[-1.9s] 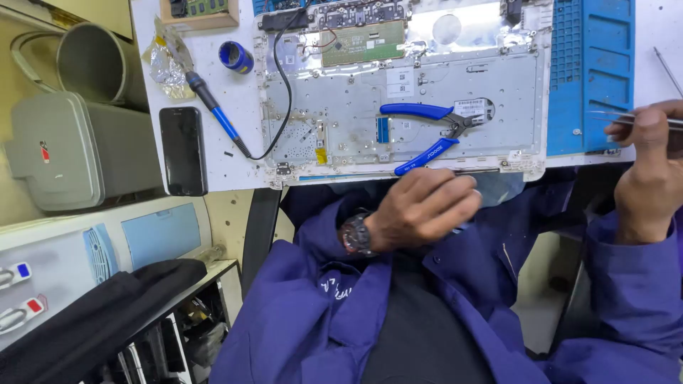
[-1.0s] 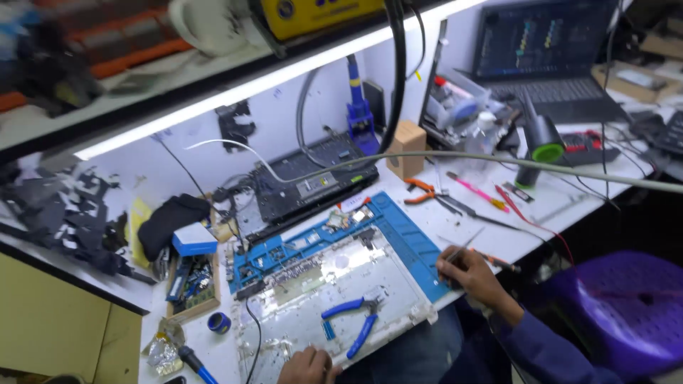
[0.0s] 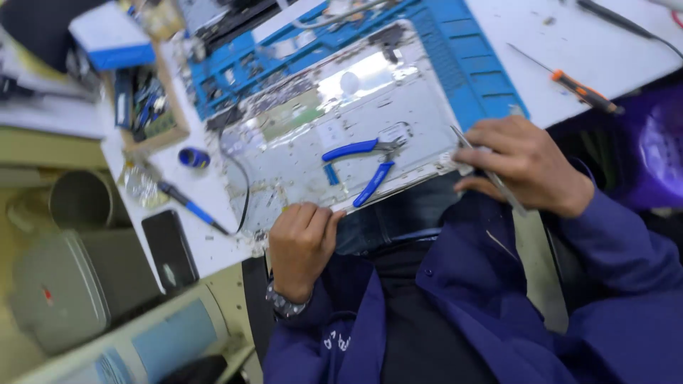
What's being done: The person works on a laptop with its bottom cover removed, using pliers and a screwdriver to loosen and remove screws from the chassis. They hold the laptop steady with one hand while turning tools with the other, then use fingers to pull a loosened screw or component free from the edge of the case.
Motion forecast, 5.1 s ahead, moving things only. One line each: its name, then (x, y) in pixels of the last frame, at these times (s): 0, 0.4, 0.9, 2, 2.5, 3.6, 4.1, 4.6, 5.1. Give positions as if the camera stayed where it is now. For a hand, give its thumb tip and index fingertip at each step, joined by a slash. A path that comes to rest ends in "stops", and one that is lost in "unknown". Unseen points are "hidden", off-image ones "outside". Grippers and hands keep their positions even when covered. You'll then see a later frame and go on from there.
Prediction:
metal tweezers: (489, 172) (477, 180) (482, 184) (380, 193) (296, 89) (385, 72) (625, 314) (567, 208) (536, 171)
left hand: (341, 208)/(325, 224) (346, 216)/(327, 224) (343, 220)/(332, 228) (410, 208)/(380, 161) (361, 188)/(366, 167) (395, 201)/(375, 169) (409, 203)/(383, 167) (399, 195)/(383, 169) (400, 193)/(381, 163)
right hand: (455, 186)/(459, 155) (453, 166)/(450, 158) (455, 178)/(453, 167) (354, 192)/(344, 178) (272, 96)/(261, 86) (347, 90)/(340, 74) (520, 299)/(532, 272) (528, 201)/(520, 221) (507, 168)/(501, 187)

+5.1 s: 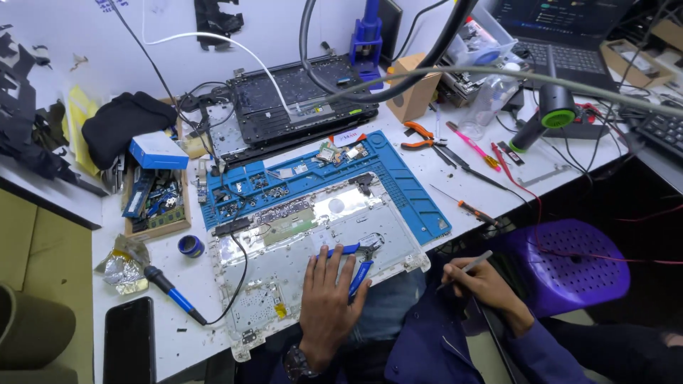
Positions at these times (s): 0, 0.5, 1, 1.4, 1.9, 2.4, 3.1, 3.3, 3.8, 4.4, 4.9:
metal tweezers: (465, 269) (457, 269) (457, 272) (456, 272) (454, 274) (455, 273) (455, 274) (454, 274) (458, 276) (451, 255) (322, 175)
right hand: (445, 267)/(444, 284) (436, 276)/(439, 289) (435, 279)/(438, 292) (436, 278)/(439, 292) (435, 280)/(439, 294) (435, 280)/(440, 294) (435, 281)/(440, 294) (434, 280)/(438, 295) (437, 284)/(433, 290) (432, 267)/(418, 256) (301, 187)/(299, 181)

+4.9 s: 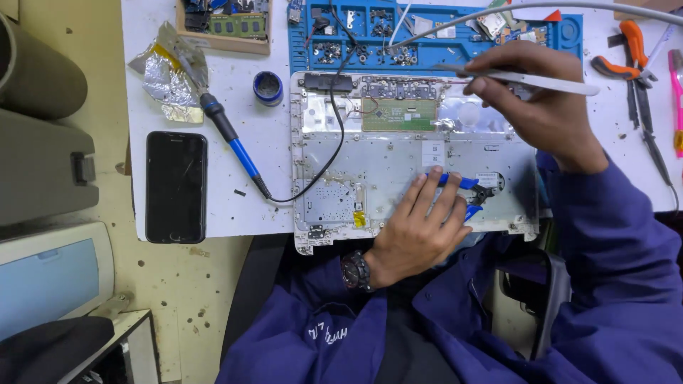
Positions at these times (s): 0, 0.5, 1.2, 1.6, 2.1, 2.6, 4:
metal tweezers: (518, 78) (474, 65) (447, 78) (424, 76) (416, 81) (426, 78) (427, 83)
right hand: (469, 81)/(469, 67) (437, 62)/(445, 53) (420, 77)/(425, 72) (418, 83)/(409, 67) (409, 88)/(400, 78) (421, 86)/(413, 73) (420, 85)/(414, 77)

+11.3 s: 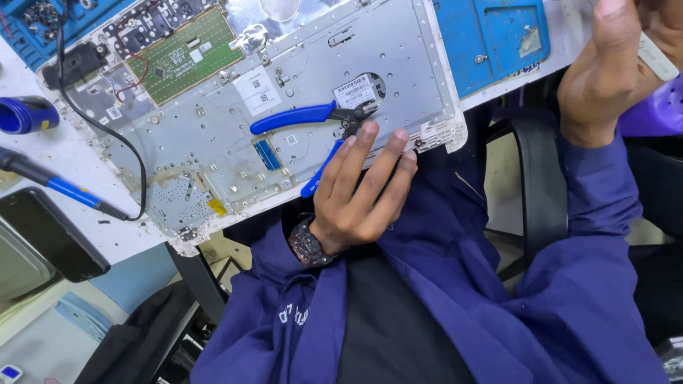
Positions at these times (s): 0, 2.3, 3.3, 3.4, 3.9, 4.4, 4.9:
metal tweezers: hidden hidden (521, 122) (547, 95) outside outside outside
blue-handled cutting pliers: (323, 130) (323, 130) (323, 130) (323, 130) (313, 125) (322, 175) (396, 212)
left hand: (410, 160)/(414, 152) (369, 178)/(367, 151) (355, 169)/(339, 129) (357, 172)/(337, 133) (360, 154)/(287, 99) (344, 199)/(301, 147) (388, 239)/(391, 251)

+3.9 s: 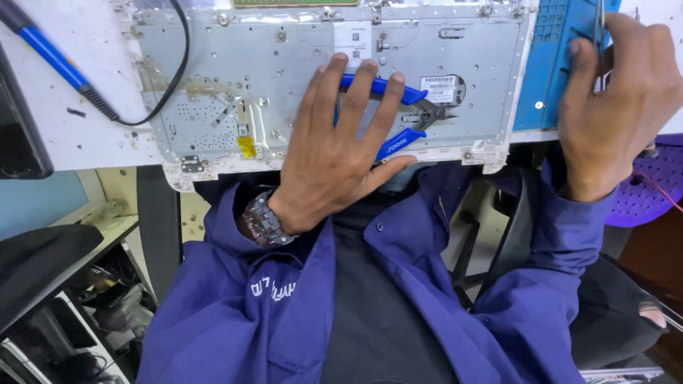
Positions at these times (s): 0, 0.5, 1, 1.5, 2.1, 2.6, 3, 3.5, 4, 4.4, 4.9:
metal tweezers: (601, 37) (580, 70) stops
blue-handled cutting pliers: (397, 112) (439, 161) (471, 217) (558, 156) (544, 158) (517, 179) (519, 165) (524, 174) (527, 162) (519, 162) (504, 175)
left hand: (423, 156)/(398, 77) (450, 190)/(440, 128) (477, 239)/(493, 250) (471, 154)/(487, 131) (475, 165)/(471, 122) (459, 160)/(457, 146) (448, 150)/(469, 135) (447, 142)/(445, 150) (448, 140)/(456, 138) (448, 141)/(453, 142) (449, 139)/(449, 143)
right hand: (588, 30)/(604, 24) (544, 183)/(557, 131) (466, 233)/(462, 207) (558, 187)/(592, 145) (612, 195)/(574, 135) (611, 274)/(581, 155) (646, 211)/(584, 148) (622, 295)/(613, 139) (547, 188)/(575, 176) (582, 188)/(551, 176) (622, 231)/(532, 193)

